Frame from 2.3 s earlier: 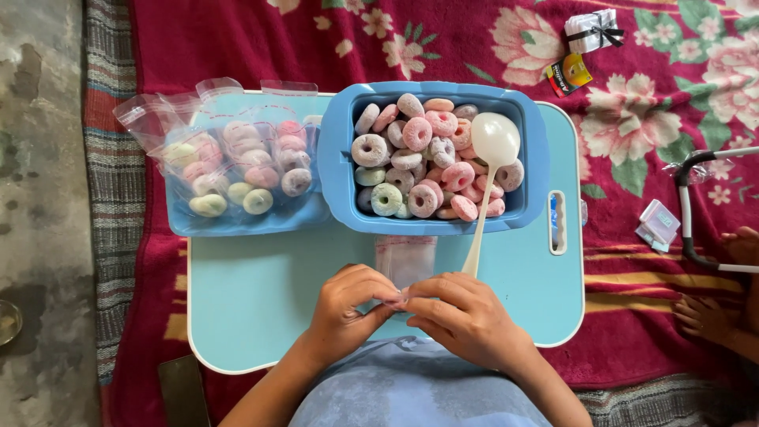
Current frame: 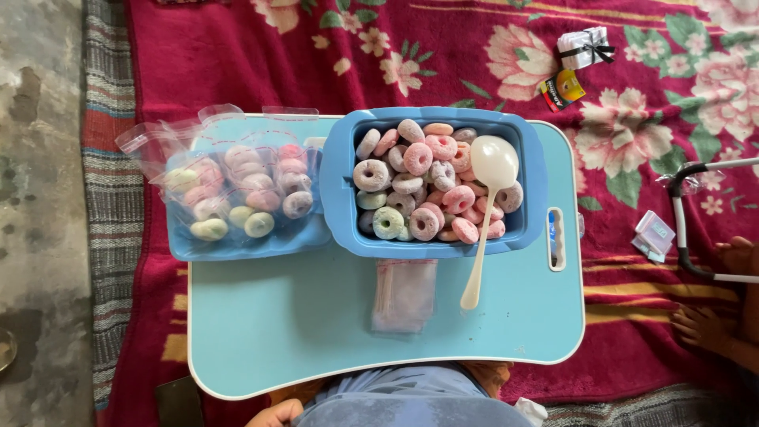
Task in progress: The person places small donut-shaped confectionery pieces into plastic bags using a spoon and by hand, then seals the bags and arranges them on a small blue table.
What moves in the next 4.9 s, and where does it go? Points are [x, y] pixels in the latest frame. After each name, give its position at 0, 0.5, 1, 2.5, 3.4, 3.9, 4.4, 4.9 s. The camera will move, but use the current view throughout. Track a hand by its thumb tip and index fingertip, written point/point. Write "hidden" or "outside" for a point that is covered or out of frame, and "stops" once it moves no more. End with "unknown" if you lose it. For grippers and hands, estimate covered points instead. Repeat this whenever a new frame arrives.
small clear zip bag: hidden hidden hidden [401, 361] [419, 357] [415, 345] [395, 319] [389, 317]

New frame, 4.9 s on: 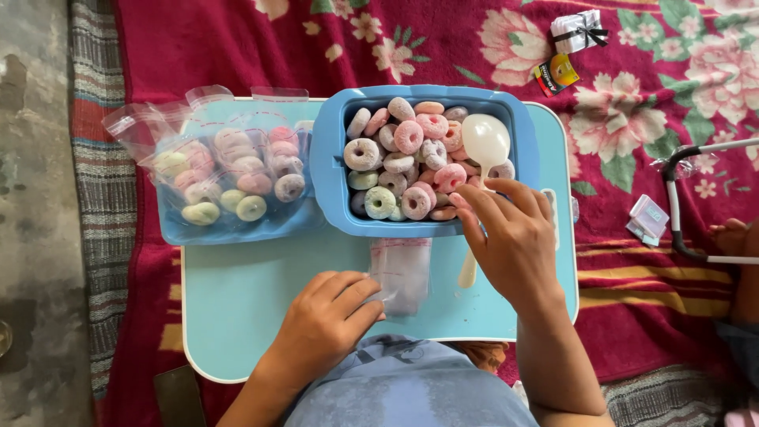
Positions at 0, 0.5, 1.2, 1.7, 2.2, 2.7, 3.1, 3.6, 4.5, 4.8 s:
small clear zip bag: [384, 293] [399, 300] [415, 304] [394, 290] [381, 294] [262, 217] [279, 192] stops
pink donut-shaped candy: [459, 203] [403, 291] hidden hidden [381, 291] [255, 233] [284, 205] stops
left hand: [384, 303]/[369, 310] [401, 317]/[398, 304] [406, 329]/[405, 300] [401, 308]/[393, 257] [381, 277]/[381, 273] [252, 231]/[250, 227] [280, 201]/[260, 191] [315, 233]/[294, 217] [295, 243]/[290, 234] [304, 237]/[293, 212]
right hand: [459, 205]/[460, 195] [424, 303]/[400, 303] [399, 312]/[405, 308] [403, 301]/[404, 292] [404, 273]/[420, 229] [461, 259]/[494, 225] [466, 266]/[498, 234] [468, 267]/[509, 236] [471, 280]/[510, 248] [476, 280]/[513, 255]

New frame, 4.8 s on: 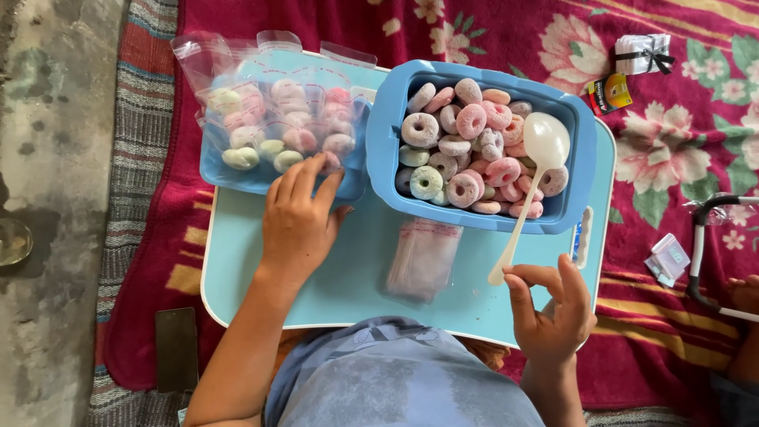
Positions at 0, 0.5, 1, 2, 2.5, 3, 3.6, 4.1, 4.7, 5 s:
small clear zip bag: hidden [431, 257] [430, 257] [439, 293] [432, 285] [429, 282] [441, 286] [441, 283] stops
left hand: [341, 203]/[338, 176] [419, 280]/[422, 263] [422, 272]/[425, 270] [438, 283]/[435, 287] [398, 267]/[429, 278] [413, 265]/[424, 224] [434, 304]/[429, 294] [400, 278]/[440, 288] [431, 277]/[430, 280] [435, 289]/[434, 283]
right hand: [513, 278]/[563, 259] [543, 282]/[539, 274] [506, 295]/[505, 284] [448, 293]/[444, 291] [454, 305]/[453, 308] [450, 297]/[443, 301] [453, 299]/[451, 293] [455, 305]/[443, 305] [433, 316]/[436, 290] [448, 287]/[450, 290]

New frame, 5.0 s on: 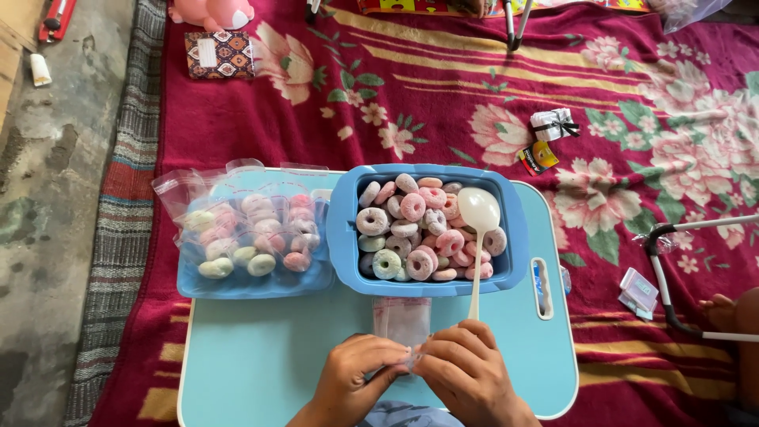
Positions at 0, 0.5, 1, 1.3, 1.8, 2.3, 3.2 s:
small clear zip bag: [413, 353] [402, 351] [409, 354] [409, 352] [407, 357] [392, 340] [362, 350]
left hand: [408, 366]/[408, 359] [393, 366]/[393, 359] [398, 365]/[400, 356] [402, 379]/[388, 344] [390, 355]/[405, 335] [381, 333]/[393, 327] [352, 355]/[360, 356]
right hand: [417, 362]/[420, 364] [403, 369]/[418, 355] [403, 371]/[416, 370] [419, 361]/[418, 357] [413, 369]/[415, 352] [408, 340]/[406, 332] [388, 192]/[385, 183]

